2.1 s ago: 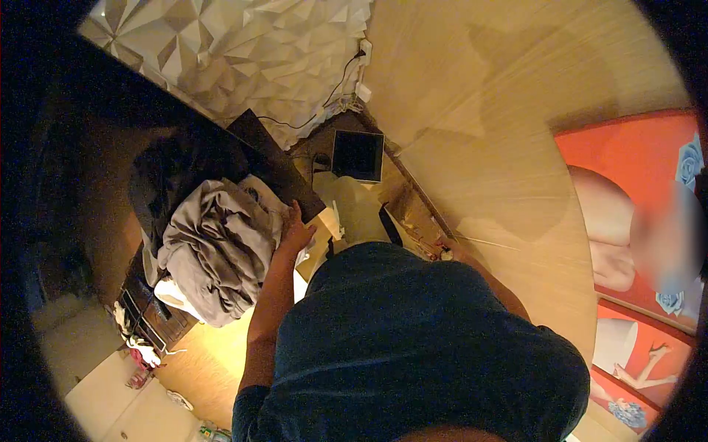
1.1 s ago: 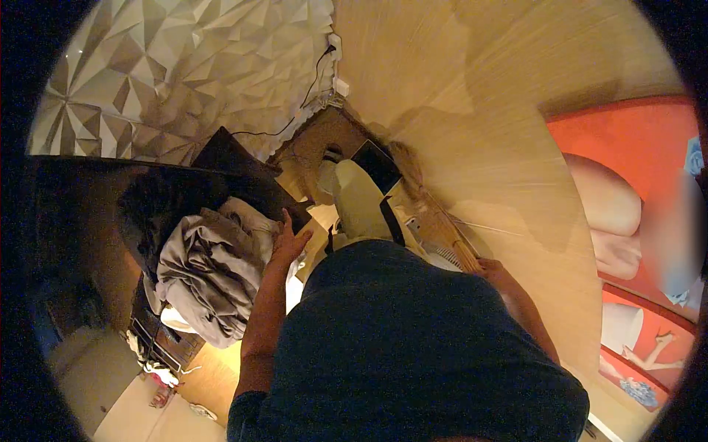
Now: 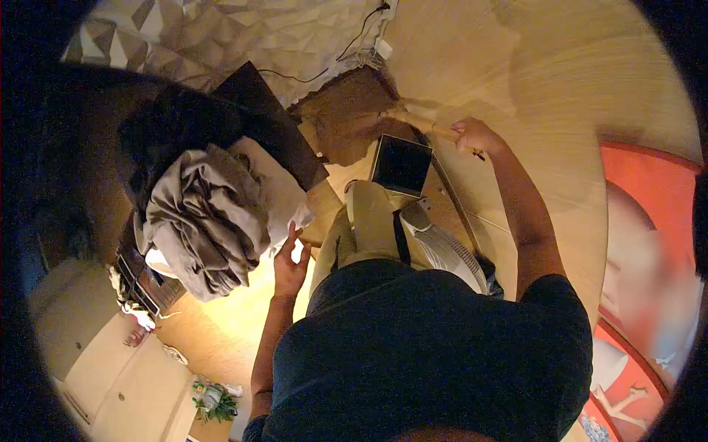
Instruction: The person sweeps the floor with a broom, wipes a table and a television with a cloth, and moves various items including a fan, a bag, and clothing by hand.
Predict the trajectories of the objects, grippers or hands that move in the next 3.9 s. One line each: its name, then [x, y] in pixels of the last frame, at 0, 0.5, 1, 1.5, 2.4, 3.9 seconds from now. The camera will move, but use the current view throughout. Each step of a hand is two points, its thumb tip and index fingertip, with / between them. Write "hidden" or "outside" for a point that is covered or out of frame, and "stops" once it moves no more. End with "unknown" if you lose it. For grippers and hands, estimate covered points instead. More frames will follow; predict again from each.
straw broom with wooden handle: [400, 117] [362, 186] [364, 269] [368, 294] [343, 384] [320, 278]
left hand: [309, 248]/[295, 225] [327, 331]/[314, 323] [344, 363]/[334, 357] [354, 404]/[348, 399] [359, 386]/[348, 378] [329, 290]/[324, 285]
right hand: [458, 150]/[453, 136] [374, 214]/[375, 210] [403, 284]/[403, 277] [394, 319]/[394, 314] [386, 380]/[384, 375] [619, 94]/[628, 67]

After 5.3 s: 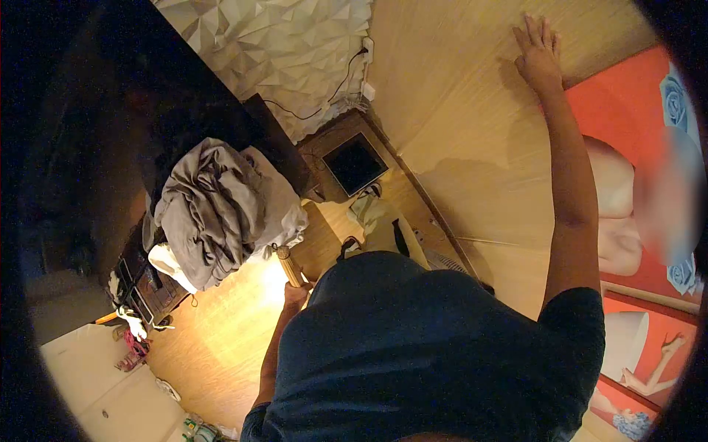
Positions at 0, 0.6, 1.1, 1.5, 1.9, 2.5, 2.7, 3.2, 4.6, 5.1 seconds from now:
straw broom with wooden handle: [290, 269] [279, 276] [287, 294] [308, 317] [352, 360] [348, 355] [356, 347] [355, 345] [486, 391] [533, 393]
gray floor fan: [445, 263] [445, 263] [445, 263] [443, 287] [435, 278] [437, 277] [438, 277] [439, 278] [447, 285] [447, 285]
left hand: [310, 283]/[307, 282] [303, 293]/[292, 276] [308, 307]/[305, 297] [327, 326]/[318, 308] [369, 368]/[360, 349] [363, 362]/[355, 344] [366, 354]/[362, 338] [362, 351]/[360, 333] [473, 400]/[490, 383] [479, 361]/[485, 346]
right hand: [529, 54]/[517, 25] [521, 58]/[519, 26] [482, 143]/[483, 123] [477, 292]/[480, 280] [465, 325]/[481, 304] [460, 311]/[478, 294] [462, 303]/[480, 292] [467, 292]/[479, 291] [500, 404]/[493, 403] [535, 406]/[532, 403]

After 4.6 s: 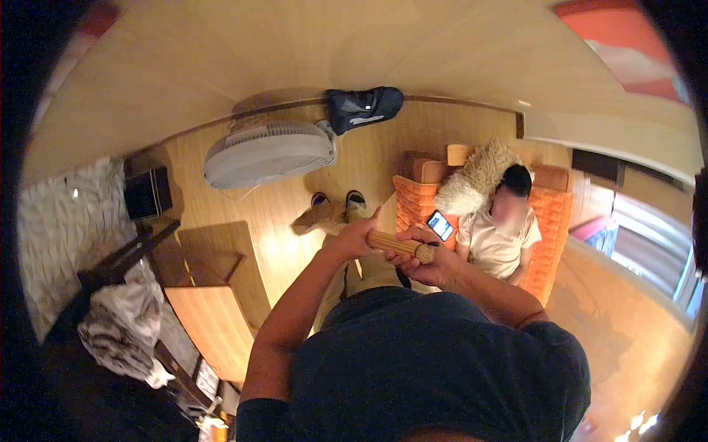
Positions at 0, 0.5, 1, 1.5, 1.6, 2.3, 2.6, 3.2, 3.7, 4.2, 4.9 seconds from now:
straw broom with wooden handle: [360, 232] [494, 139] [497, 131] [446, 114] [436, 117] [396, 132] [353, 99] [390, 133] [420, 157] [353, 237] [354, 258]
navy blue tote bag: [363, 108] [363, 108] [364, 105] [372, 104] [382, 120] [373, 205] [354, 229] [304, 233] [270, 234] [214, 284] [210, 345]
left hand: [377, 251]/[377, 204] [365, 179]/[352, 157] [342, 124]/[321, 116] [362, 103]/[354, 105] [379, 130]/[375, 132] [375, 217]/[375, 214] [349, 246]/[349, 245] [291, 272]/[294, 274] [242, 283]/[246, 284] [185, 334]/[187, 335] [204, 380]/[204, 376]
right hand: [401, 234]/[385, 245] [523, 157]/[513, 155] [503, 142]/[504, 142] [454, 139]/[456, 139] [441, 143]/[442, 140] [471, 186]/[456, 158] [415, 121]/[399, 101] [437, 174]/[430, 158] [478, 208]/[475, 186] [381, 274]/[377, 256] [379, 297]/[381, 285]

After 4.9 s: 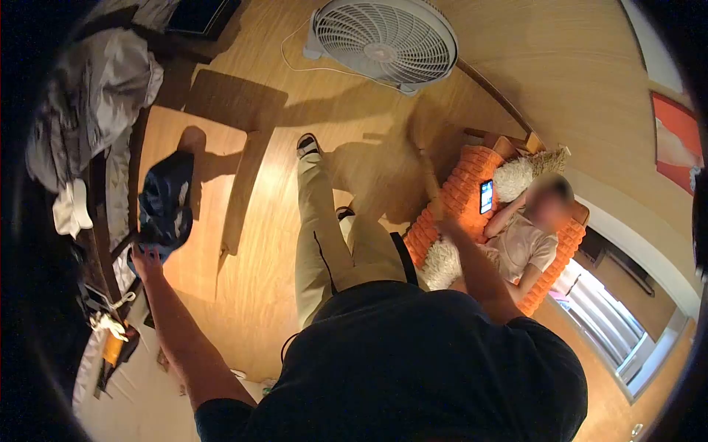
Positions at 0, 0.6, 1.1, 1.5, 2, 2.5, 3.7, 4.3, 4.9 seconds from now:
straw broom with wooden handle: [427, 171] [443, 201] [310, 272] [308, 284] [265, 295] [273, 367] [288, 380] [364, 299] [390, 275]
navy blue tote bag: [166, 206] [216, 212] stops
left hand: [133, 247]/[135, 243] [297, 349]/[300, 344] [285, 339]/[280, 333] [309, 359]/[308, 354] [336, 377]/[331, 373] [344, 375]/[343, 370] [377, 350]/[381, 340] [402, 242]/[405, 235] [412, 171]/[424, 158]
right hand: [434, 225]/[438, 214] [478, 254]/[480, 235] [353, 302]/[349, 295] [375, 319]/[371, 295] [288, 312]/[286, 300] [292, 362]/[287, 351] [285, 367]/[285, 362] [327, 311]/[322, 301] [375, 267]/[374, 265]

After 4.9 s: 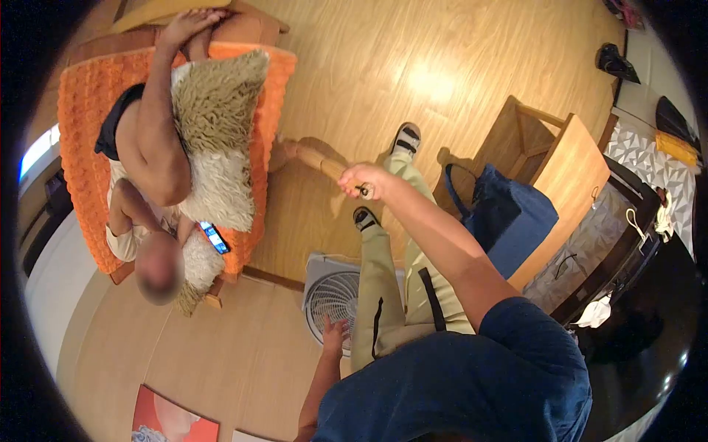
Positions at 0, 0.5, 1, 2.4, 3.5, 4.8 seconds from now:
straw broom with wooden handle: [310, 157] [341, 177] [396, 43] outside hidden hidden
left hand: [340, 322]/[326, 316] [346, 301]/[327, 291] [331, 283]/[310, 271] [200, 114]/[204, 105] outside outside
right hand: [342, 182]/[343, 183] [402, 281]/[397, 239] [444, 90]/[440, 88] outside outside unknown

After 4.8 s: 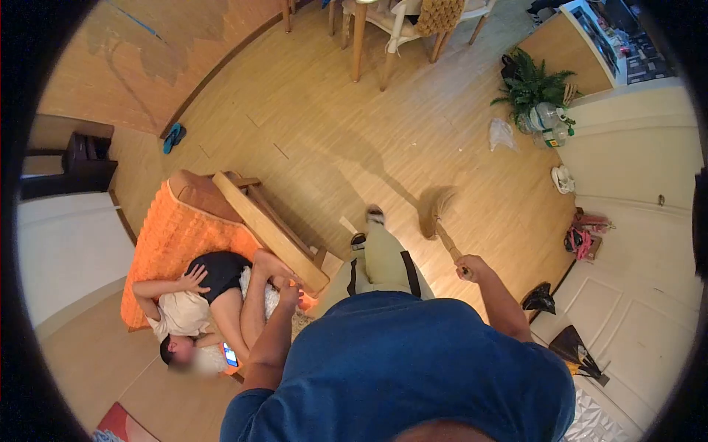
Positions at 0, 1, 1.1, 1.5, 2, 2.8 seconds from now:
straw broom with wooden handle: [446, 238] [356, 103] [389, 119] [460, 124] [461, 78] [538, 66]
left hand: [298, 282]/[297, 279] [239, 165]/[239, 169] [242, 150]/[242, 153] [283, 98]/[283, 108] [379, 57]/[373, 64] [436, 41]/[432, 44]
right hand: [456, 259]/[458, 261] [373, 134]/[374, 142] [403, 153]/[403, 161] [447, 151]/[450, 161] [460, 104]/[458, 111] [547, 92]/[543, 97]

